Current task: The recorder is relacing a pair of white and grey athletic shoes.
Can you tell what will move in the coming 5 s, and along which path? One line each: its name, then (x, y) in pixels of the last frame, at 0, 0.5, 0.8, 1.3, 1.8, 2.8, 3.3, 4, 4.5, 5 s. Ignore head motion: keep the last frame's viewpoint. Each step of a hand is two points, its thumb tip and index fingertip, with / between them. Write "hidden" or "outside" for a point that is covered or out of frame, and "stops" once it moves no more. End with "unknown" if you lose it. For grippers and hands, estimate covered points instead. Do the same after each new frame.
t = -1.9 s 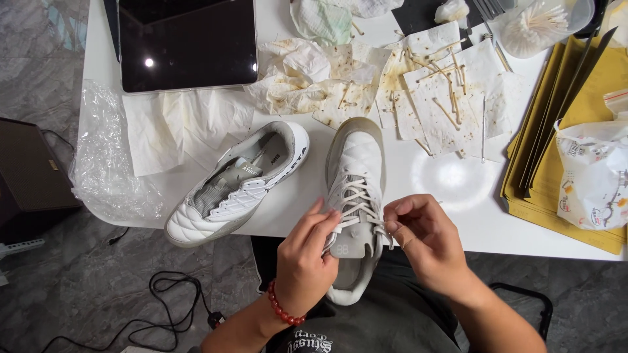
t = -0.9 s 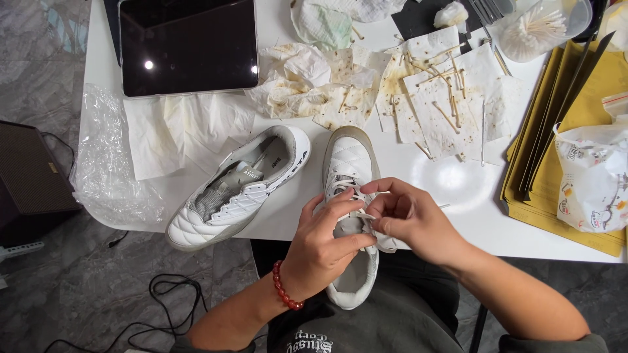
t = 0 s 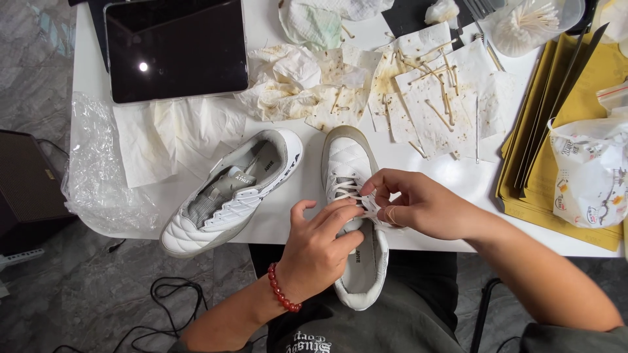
white shoelace: (357, 199) (362, 204) (367, 205) (375, 208) (378, 214) (368, 208) (373, 207) (368, 207) stops
left hand: (347, 238)/(356, 241) (346, 239)/(357, 241) (354, 238)/(362, 240) (358, 240)/(363, 243) (359, 238)/(362, 242) (354, 239)/(356, 244) (380, 266)/(375, 242) (372, 243)/(376, 237) (377, 238)/(379, 234) (376, 240)/(378, 238)
right hand: (390, 215)/(365, 194) (407, 204)/(383, 186) (394, 213)/(372, 190) (428, 202)/(408, 180) (414, 249)/(416, 247) (409, 239)/(407, 232) (402, 244)/(402, 220) (395, 248)/(387, 235) (392, 247)/(386, 236) (395, 243)/(389, 239)

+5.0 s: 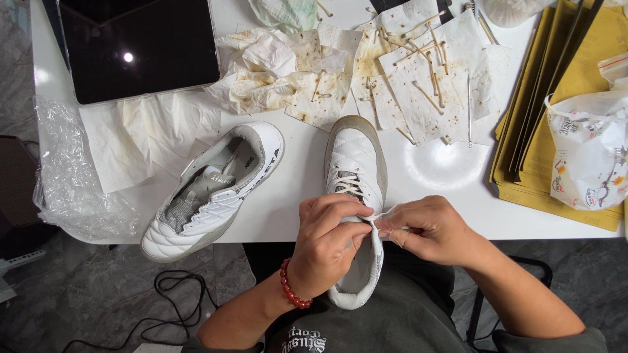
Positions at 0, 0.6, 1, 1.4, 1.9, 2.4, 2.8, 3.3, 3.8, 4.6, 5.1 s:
white shoelace: (357, 196) (357, 196) (354, 193) (359, 197) (360, 204) (358, 203) (359, 209) (347, 205) (344, 215) (345, 208) (343, 206)
left hand: (367, 231)/(368, 230) (365, 231)/(363, 230) (363, 229)/(364, 232) (368, 231)/(365, 230) (370, 237)/(371, 231) (365, 237)/(361, 232) (369, 246)/(357, 233) (324, 237)/(326, 223) (360, 348)/(371, 339) (338, 231)/(322, 218) (332, 235)/(314, 205)
right hand: (388, 232)/(382, 228) (390, 235)/(379, 224) (380, 236)/(375, 223) (385, 237)/(380, 225) (392, 237)/(389, 230) (387, 233)/(382, 227) (429, 228)/(420, 230) (357, 262)/(359, 226) (369, 250)/(352, 223) (363, 246)/(357, 219) (358, 244)/(353, 222)

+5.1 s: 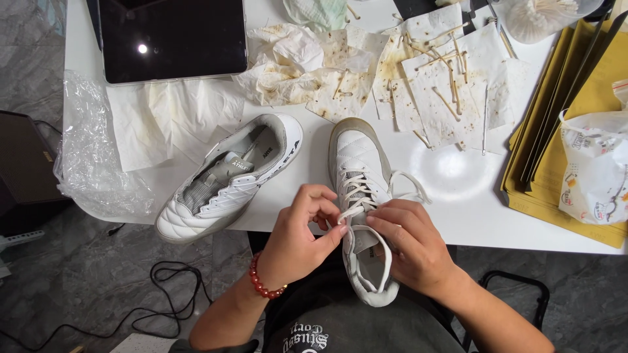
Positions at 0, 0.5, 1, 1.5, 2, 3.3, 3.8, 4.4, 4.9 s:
white shoelace: (358, 204) (349, 208) (350, 200) (351, 197) (354, 200) (344, 202) (341, 211) stops
left hand: (345, 232)/(330, 200) (315, 214)/(312, 192) (306, 192)/(309, 171) (288, 184)/(317, 181) (279, 190)/(263, 191) (324, 213)/(329, 218) (335, 222)/(336, 217) (330, 217)/(333, 219) (335, 226)/(333, 218)
right hand: (370, 243)/(369, 219) (389, 238)/(375, 190) (387, 234)/(380, 193) (390, 232)/(386, 185) (387, 229)/(383, 189) (377, 248)/(373, 209) (358, 229)/(350, 217) (351, 229)/(347, 220) (352, 230)/(351, 223)

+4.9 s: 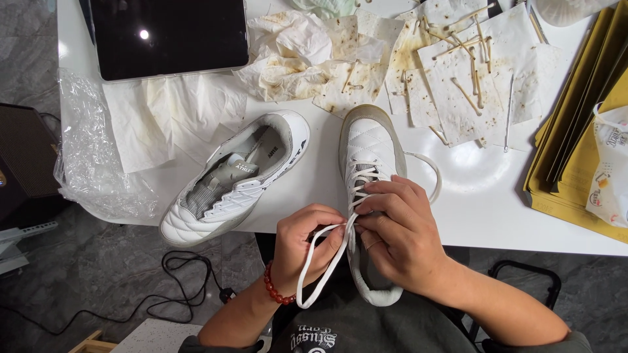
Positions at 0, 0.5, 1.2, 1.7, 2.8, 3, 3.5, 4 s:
white shoelace: (351, 215) (350, 217) (337, 224) (333, 217) (346, 224) (347, 216) (363, 198) (368, 195)
left hand: (343, 228)/(341, 220) (340, 224)/(341, 223) (337, 221)/(345, 222) (342, 225)/(347, 224) (357, 239)/(359, 233) (349, 232)/(353, 230) (310, 237)/(312, 234) (387, 263)/(355, 213)
right hand: (361, 233)/(360, 227) (368, 238)/(364, 227) (366, 241)/(350, 226) (368, 238)/(359, 218) (375, 242)/(373, 225) (370, 238)/(372, 215) (390, 228)/(401, 191) (400, 206)/(391, 169)

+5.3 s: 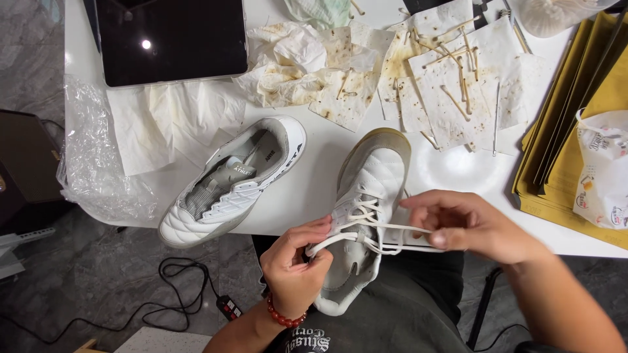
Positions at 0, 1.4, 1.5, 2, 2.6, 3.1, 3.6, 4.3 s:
white and grey athletic shoe: (361, 221) (356, 229) (352, 231) (354, 229) (356, 228) (361, 227) (361, 224) (359, 222)
white shoelace: (368, 223) (369, 226) (364, 225) (355, 224) (359, 222) (365, 215) stops
left hand: (323, 242)/(322, 233) (329, 262)/(322, 255) (329, 261)/(324, 250) (330, 265)/(341, 251) (347, 265)/(342, 255) (366, 239)/(354, 241) (372, 243)/(369, 243) (373, 238)/(369, 236)
right hand: (444, 227)/(407, 199) (509, 173)/(485, 137) (467, 189)/(457, 149) (394, 245)/(392, 232) (400, 246)/(397, 231) (396, 235)/(390, 233) (388, 248)/(383, 233) (398, 233)/(393, 232)

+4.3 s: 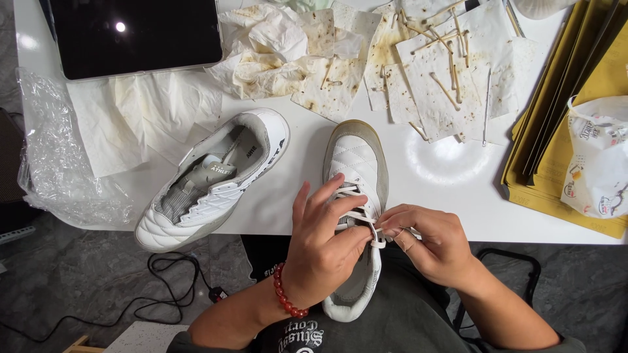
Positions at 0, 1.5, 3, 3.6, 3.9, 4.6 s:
white and grey athletic shoe: (354, 220) (355, 224) (358, 218) (359, 214) (356, 212) (390, 209)
white shoelace: (361, 211) (349, 205) (354, 207) (358, 202) (351, 197) (375, 204)
left hand: (369, 237)/(365, 235) (331, 222)/(330, 232) (311, 214)/(318, 214) (307, 222)/(292, 203) (321, 223)/(327, 215) (272, 244)/(266, 242)
right hand: (394, 231)/(390, 230) (368, 265)/(360, 252) (383, 246)/(396, 233) (391, 239)/(405, 230) (374, 245)/(391, 212) (440, 228)/(442, 224)

